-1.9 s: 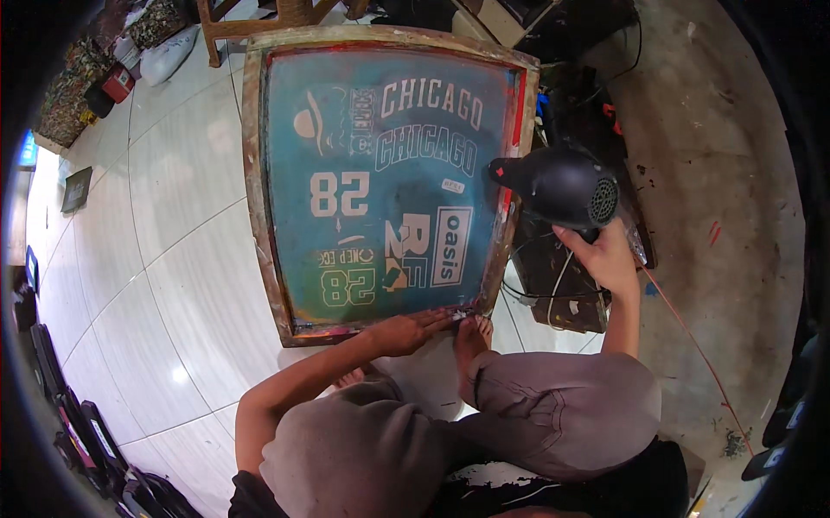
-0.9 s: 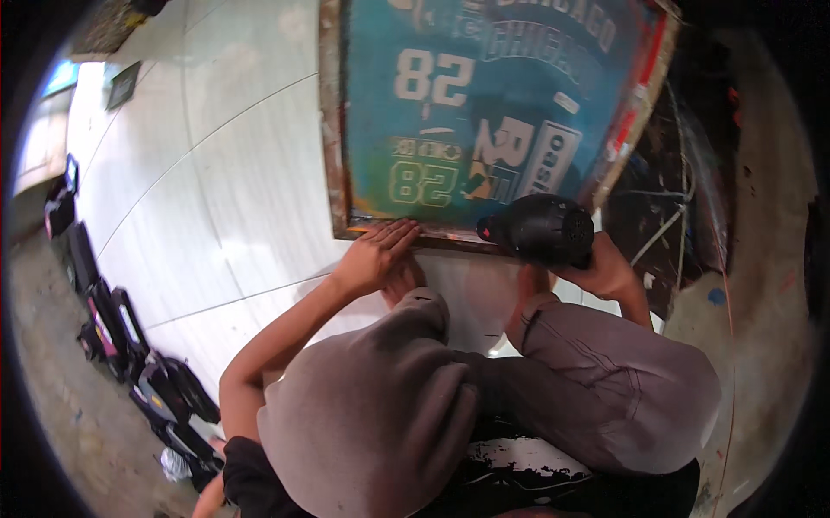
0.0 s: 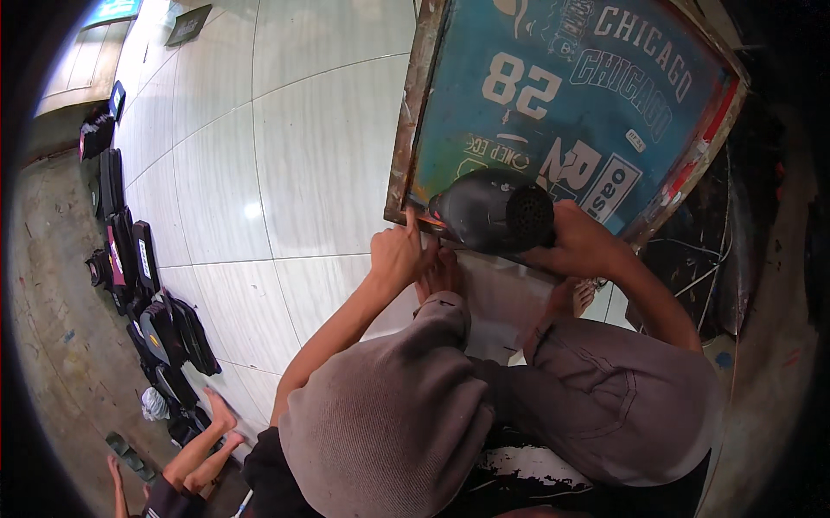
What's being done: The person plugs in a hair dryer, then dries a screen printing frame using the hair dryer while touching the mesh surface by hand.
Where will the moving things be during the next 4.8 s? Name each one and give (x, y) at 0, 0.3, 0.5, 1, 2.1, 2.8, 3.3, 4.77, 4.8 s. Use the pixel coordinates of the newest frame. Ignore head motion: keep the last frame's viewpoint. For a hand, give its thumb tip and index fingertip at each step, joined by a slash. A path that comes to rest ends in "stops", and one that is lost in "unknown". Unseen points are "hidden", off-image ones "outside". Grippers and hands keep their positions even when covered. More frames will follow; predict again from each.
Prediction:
black hair dryer: (495, 211) (509, 192) (512, 187) (492, 187) (491, 180) (474, 194) (497, 209) (619, 235) (619, 234)
left hand: (429, 242)/(404, 204) (449, 241)/(418, 204) (466, 246)/(439, 210) (486, 276)/(479, 268) (456, 281)/(439, 275) (455, 277)/(436, 271) stops
right hand: (524, 249)/(519, 222) (529, 237)/(526, 215) (531, 231)/(528, 207) (509, 232)/(508, 211) (531, 219)/(537, 196) (523, 224)/(527, 199) (549, 235)/(556, 210) (635, 275)/(635, 252) (633, 274)/(634, 252)

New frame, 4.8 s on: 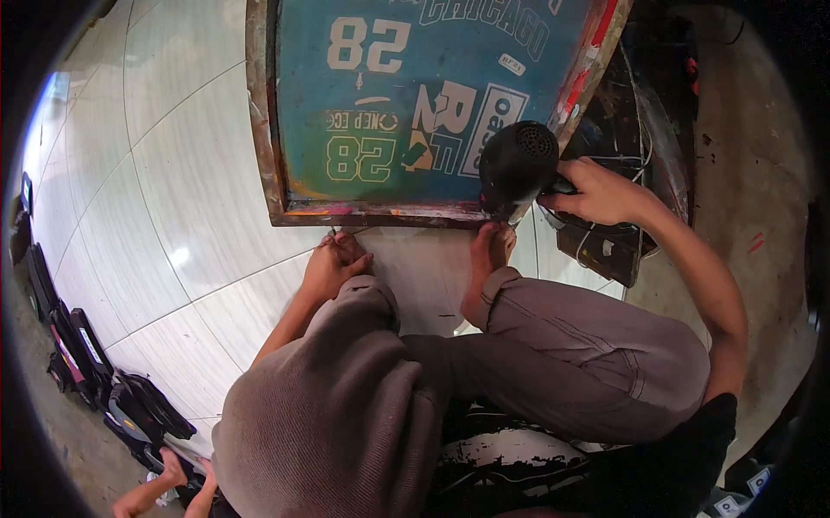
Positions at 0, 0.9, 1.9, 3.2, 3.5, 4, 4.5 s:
black hair dryer: (519, 164) (407, 143) (376, 161) outside outside outside outside
left hand: (369, 257)/(349, 268) (371, 254)/(353, 257) (371, 256)/(350, 244) outside outside outside unknown
right hand: (548, 201)/(543, 179) (442, 175)/(426, 160) (415, 190)/(398, 171) outside outside (582, 7)/outside (614, 32)/(608, 4)

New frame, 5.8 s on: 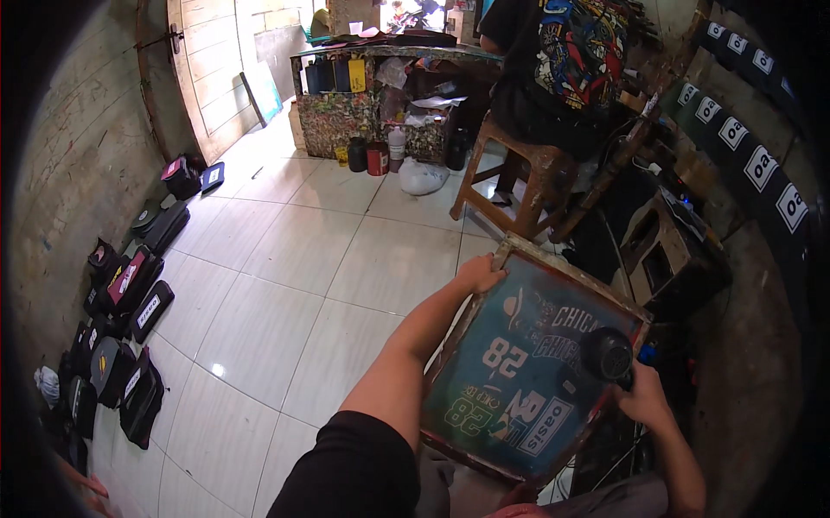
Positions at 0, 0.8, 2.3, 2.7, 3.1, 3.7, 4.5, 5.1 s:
black hair dryer: (606, 356) (657, 350) (637, 352) (621, 378) (629, 397) (637, 409) (646, 382) (648, 350)
left hand: (507, 270)/(489, 258) (503, 269)/(487, 258) (552, 343)/(572, 310) (549, 379)/(580, 356) (538, 406)/(573, 390) (532, 430)/(566, 418) (543, 407)/(573, 395) (550, 326)/(556, 291)
right hand: (613, 387)/(618, 364) (654, 375)/(659, 365) (635, 398)/(640, 374) (626, 412)/(627, 394) (635, 427)/(636, 405) (638, 440)/(645, 423) (638, 414)/(644, 401) (636, 382)/(641, 369)

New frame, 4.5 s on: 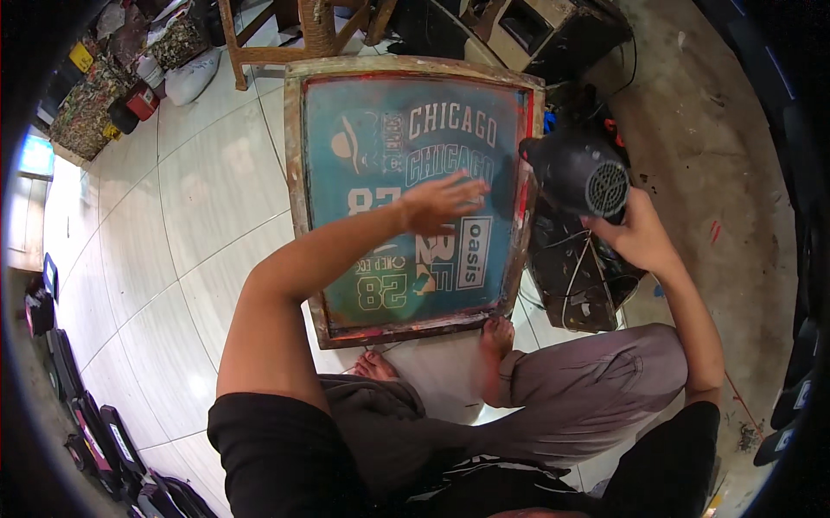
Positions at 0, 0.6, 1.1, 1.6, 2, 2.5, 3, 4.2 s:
black hair dryer: (580, 172) (566, 131) (495, 96) (471, 196) (453, 229) (480, 144) (476, 162) (475, 157)
left hand: (457, 231)/(483, 202) (407, 140)/(391, 96) (376, 141)/(336, 103) (378, 240)/(378, 195) (343, 313)/(391, 283) (342, 167)/(351, 110) (317, 96)/(300, 113) (209, 177)/(205, 181)
right hand: (587, 219)/(588, 198) (567, 180)/(566, 159) (495, 157)/(493, 135) (496, 237)/(481, 209) (512, 272)/(489, 249) (524, 202)/(514, 163) (522, 213)/(520, 183) (522, 207)/(512, 162)

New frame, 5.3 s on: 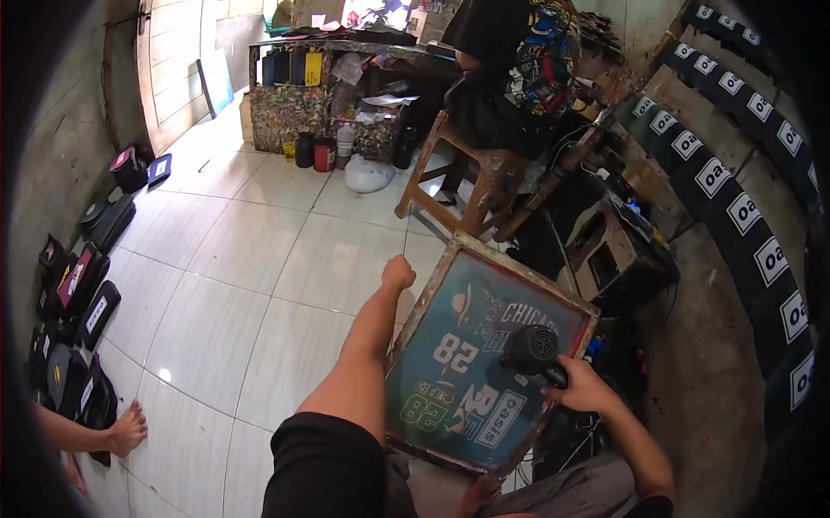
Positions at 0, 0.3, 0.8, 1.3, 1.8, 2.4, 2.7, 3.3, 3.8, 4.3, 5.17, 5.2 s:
black hair dryer: (530, 351) (533, 350) (532, 347) (541, 341) (534, 339) (526, 332) (529, 332) (522, 331) (513, 333) stops
left hand: (408, 265)/(405, 261) (422, 268)/(419, 267) (423, 275)/(418, 274) (428, 273)/(423, 271) (420, 273)/(415, 273) (416, 280)/(411, 281) (414, 277)/(408, 279) (425, 273)/(420, 283) (424, 273)/(415, 285) stops
right hand: (546, 388)/(548, 361) (546, 387)/(549, 361) (544, 388)/(548, 366) (549, 390)/(552, 359) (549, 389)/(548, 363) (535, 383)/(538, 356) (535, 379)/(540, 353) (532, 381)/(538, 357) (525, 383)/(527, 354) stops

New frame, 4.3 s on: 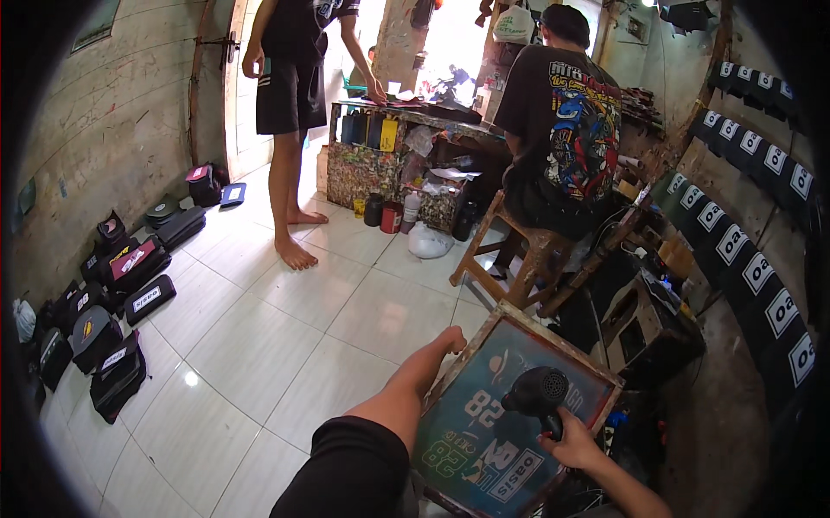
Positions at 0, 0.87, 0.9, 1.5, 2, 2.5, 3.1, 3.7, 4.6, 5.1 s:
left hand: (461, 341)/(458, 347) (457, 340)/(456, 346) (457, 340)/(456, 346) (460, 338)/(458, 341) (459, 340)/(459, 340) (460, 338)/(457, 339) (476, 306)/(472, 331) (491, 314)/(476, 332) (494, 332)/(468, 329) (491, 333)/(469, 330)

